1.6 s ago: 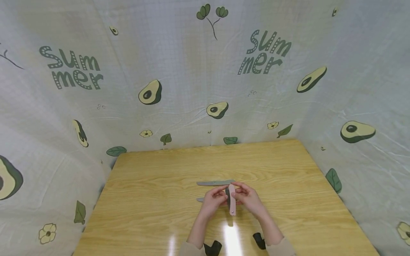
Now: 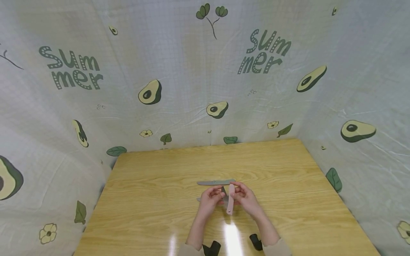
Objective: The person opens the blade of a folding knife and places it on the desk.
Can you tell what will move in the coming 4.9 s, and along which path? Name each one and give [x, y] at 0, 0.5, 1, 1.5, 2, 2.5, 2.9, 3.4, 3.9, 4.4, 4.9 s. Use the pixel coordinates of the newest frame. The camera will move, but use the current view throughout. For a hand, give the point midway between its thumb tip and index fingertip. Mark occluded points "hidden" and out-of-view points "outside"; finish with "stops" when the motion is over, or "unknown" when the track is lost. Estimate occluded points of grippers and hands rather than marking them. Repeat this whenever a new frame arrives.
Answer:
pink folding knife: [229, 201] [229, 200] [229, 199] [229, 197] [228, 195] [227, 193] [227, 191] [227, 189] [227, 187] [227, 187] [226, 184]
left hand: [225, 193] [221, 192] [218, 190] [215, 188] [211, 187] [209, 187] stops
right hand: [233, 191] [235, 189] [237, 189] [239, 188] [241, 187] [243, 186] [245, 187] [247, 186] [248, 186] [248, 187] [247, 184]

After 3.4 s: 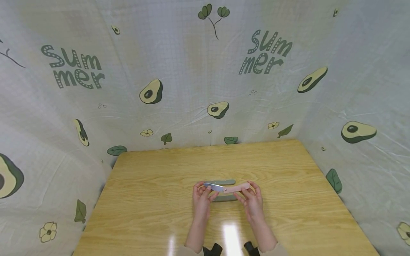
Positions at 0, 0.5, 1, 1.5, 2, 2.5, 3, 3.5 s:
pink folding knife: [227, 189] [227, 187] [228, 186] [226, 184] [222, 181] [218, 174] [217, 170] [216, 171]
left hand: [208, 187] [208, 188] [208, 187] [207, 186] [202, 183] [199, 179] [200, 175] [200, 174]
right hand: [247, 186] [248, 187] [249, 187] [248, 184] [246, 180] [241, 174] [237, 170] [235, 172]

